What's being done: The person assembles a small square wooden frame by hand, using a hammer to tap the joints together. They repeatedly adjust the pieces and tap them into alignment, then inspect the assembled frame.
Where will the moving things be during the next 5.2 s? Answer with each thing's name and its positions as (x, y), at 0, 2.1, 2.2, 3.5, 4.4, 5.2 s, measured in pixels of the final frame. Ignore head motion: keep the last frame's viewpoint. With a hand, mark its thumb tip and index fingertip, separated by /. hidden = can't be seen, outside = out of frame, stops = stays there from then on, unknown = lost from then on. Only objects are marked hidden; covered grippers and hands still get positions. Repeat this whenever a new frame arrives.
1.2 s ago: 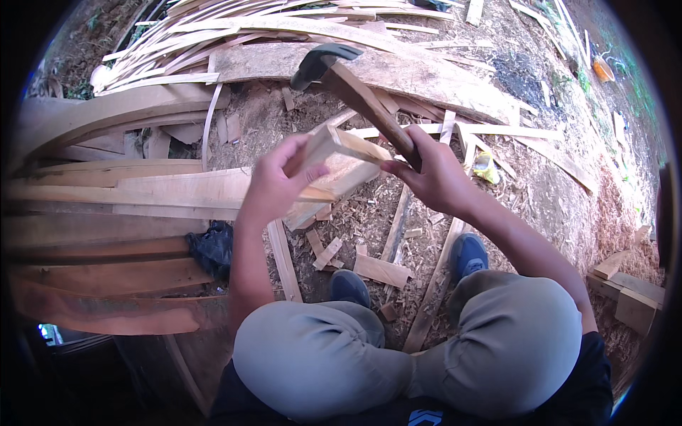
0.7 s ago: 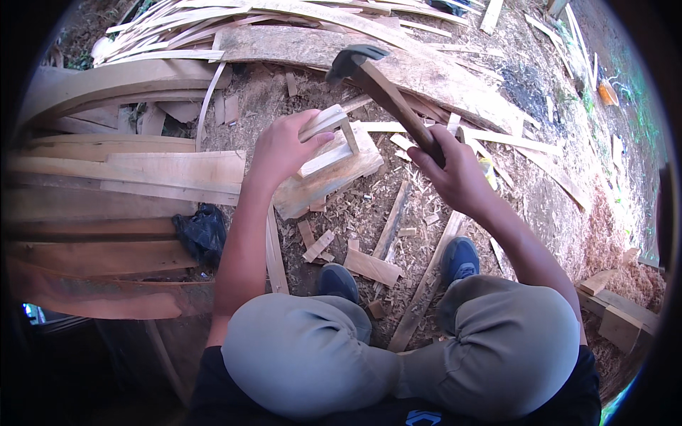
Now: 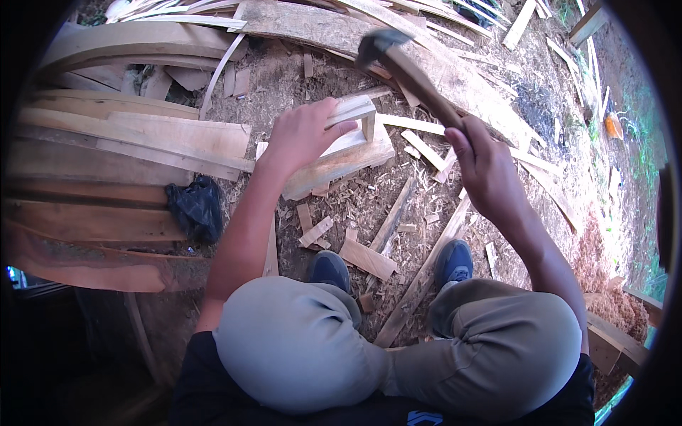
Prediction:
claw hammer with wooden handle: (418, 83) (464, 99) (465, 101) (410, 109) (471, 103) (394, 64)
square wooden frame: (346, 126) (364, 117) (360, 113) (344, 127) (351, 122) (340, 113)
left hand: (355, 124)/(329, 116) (354, 107)/(343, 88) (349, 104)/(337, 86) (350, 134)/(330, 112) (317, 109)/(319, 93) (332, 131)/(320, 102)
right hand: (451, 132)/(461, 139) (425, 131)/(442, 124) (426, 133)/(443, 127) (450, 155)/(466, 155) (434, 147)/(455, 127) (379, 107)/(396, 96)

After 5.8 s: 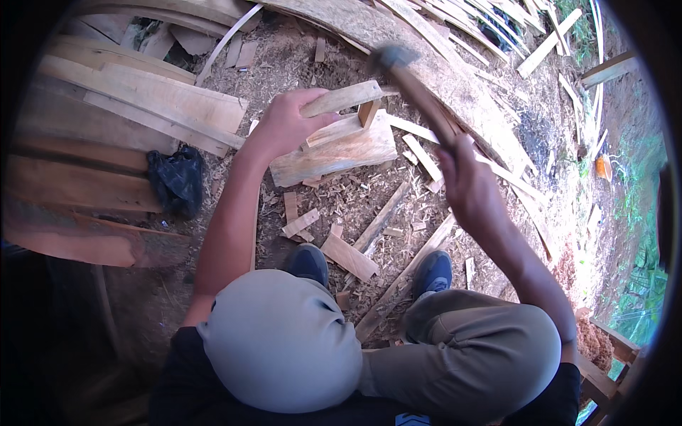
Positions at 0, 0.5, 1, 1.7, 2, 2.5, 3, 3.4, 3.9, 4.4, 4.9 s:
claw hammer with wooden handle: (422, 101) (424, 90) (464, 115) (412, 223) stops
square wooden frame: (341, 112) (334, 114) (333, 113) (368, 190) (379, 215) (389, 218) (371, 149) (346, 138) (347, 141) (352, 137) (352, 137)
left hand: (337, 119)/(323, 95) (332, 117)/(323, 95) (326, 115)/(314, 93) (340, 163)/(346, 165) (355, 189)/(358, 194) (358, 197)/(361, 210) (328, 133)/(332, 156) (313, 144)/(305, 151) (323, 129)/(321, 98) (329, 126)/(313, 96) (300, 209)/(303, 199)
right hand: (442, 146)/(455, 156) (452, 136)/(460, 144) (466, 159)/(469, 165) (436, 213)/(434, 192) (416, 210)/(407, 212) (424, 189)/(416, 210) (402, 114)/(403, 136) (369, 118)/(376, 95) (371, 137)/(384, 112) (415, 152)/(423, 127) (432, 267)/(434, 262)

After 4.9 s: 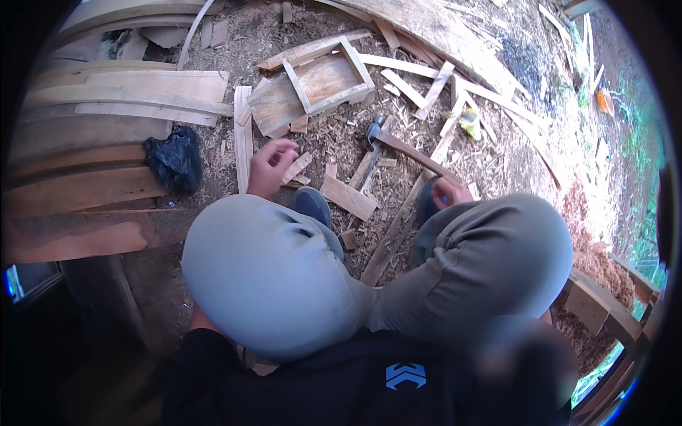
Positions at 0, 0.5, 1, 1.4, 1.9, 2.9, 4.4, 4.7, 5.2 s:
square wooden frame: (327, 76) (327, 76) (327, 76) (327, 76) (327, 76) (327, 76) (305, 89) (296, 90) (299, 96)
flat rectangular wood offcut: (347, 197) (350, 201) (307, 159) (309, 154) (304, 162) stops
left hand: (295, 154)/(296, 144) (343, 210)/(352, 193) (313, 165)/(306, 153) (309, 172)/(311, 159) (322, 199)/(328, 198) (305, 170)/(313, 168) (338, 50)/(336, 22) (339, 51)/(335, 21) (350, 63)/(344, 27)
right hand: (436, 196)/(438, 190) (427, 212)/(432, 207) (428, 210)/(433, 206) (428, 206)/(431, 202) (424, 206)/(425, 204) (476, 140)/(483, 141) (280, 54)/(293, 51) (265, 56)/(279, 50) (294, 55)/(298, 39)

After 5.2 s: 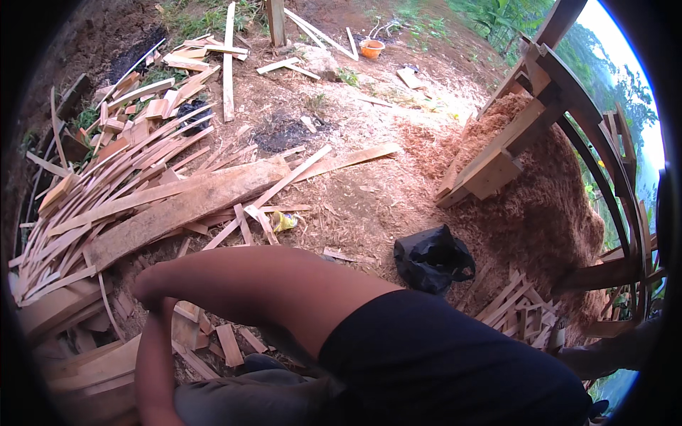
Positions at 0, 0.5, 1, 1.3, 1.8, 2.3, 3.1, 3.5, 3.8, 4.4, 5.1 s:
square wooden frame: (185, 314) (194, 299) (190, 285) (192, 287) (189, 289) (189, 287) (175, 241) (196, 205) (198, 205) (189, 290) (199, 297)
left hand: (186, 274)/(167, 255) (207, 293)/(180, 265) (208, 305)/(178, 269) (209, 310)/(185, 271) (212, 310)/(182, 270) (211, 310)/(181, 262) (194, 266)/(163, 241) (200, 273)/(198, 260) (199, 271)/(200, 261) (162, 259)/(156, 255) (188, 265)/(185, 265)
right hand: (154, 304)/(150, 292) (180, 298)/(167, 286) (187, 274)/(186, 264) (192, 292)/(185, 280) (198, 309)/(188, 296) (201, 307)/(191, 293) (201, 254)/(163, 218) (214, 216)/(190, 179) (219, 218)/(193, 184) (210, 287)/(170, 265) (218, 301)/(192, 286)

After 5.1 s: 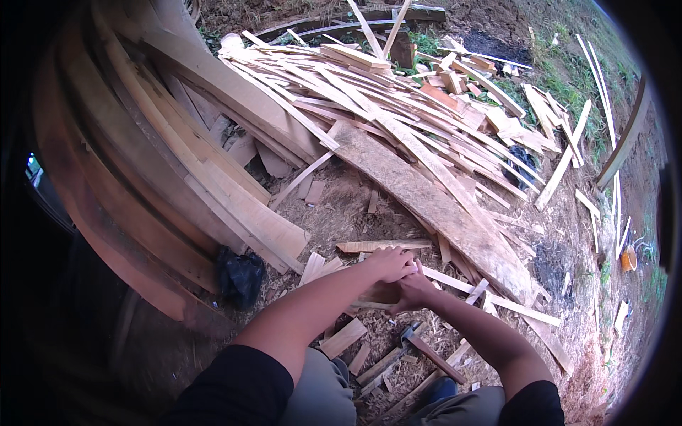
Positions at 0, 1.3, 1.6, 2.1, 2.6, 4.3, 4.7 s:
square wooden frame: (382, 292) (374, 293) (373, 293) (372, 291) (373, 292) (382, 290) (395, 291)

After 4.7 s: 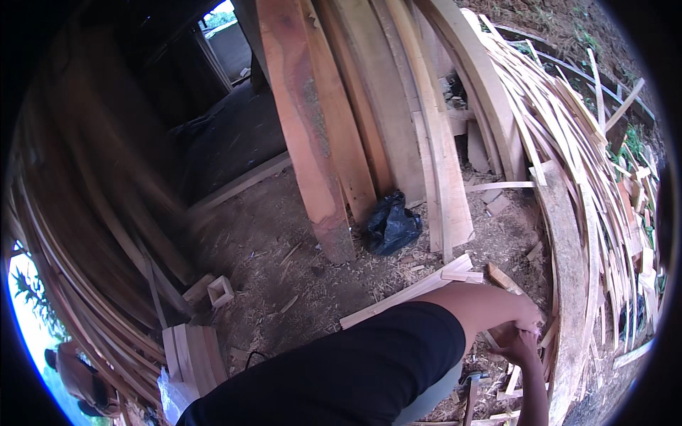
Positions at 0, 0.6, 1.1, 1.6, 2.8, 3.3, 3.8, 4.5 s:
square wooden frame: (501, 338) (509, 341) (503, 340) hidden (516, 309) (546, 322) (551, 337) (528, 320)
small open wooden box: (221, 292) (221, 292) (221, 292) (221, 292) (221, 292) (221, 292) (225, 290) (244, 279)
left hand: (533, 335)/(529, 324) (533, 332)/(535, 327) (536, 336)/(533, 324) (542, 330)/(539, 320) (425, 331)/(433, 325) (308, 298)/(310, 293) (236, 304)/(229, 295) (234, 277)/(241, 275)
right hand: (487, 356)/(513, 323) (493, 359)/(519, 324) (491, 357)/(516, 322) (496, 354)/(526, 319) (527, 333)/(530, 300) (534, 351)/(549, 318) (543, 358)/(562, 317) (527, 344)/(547, 298)

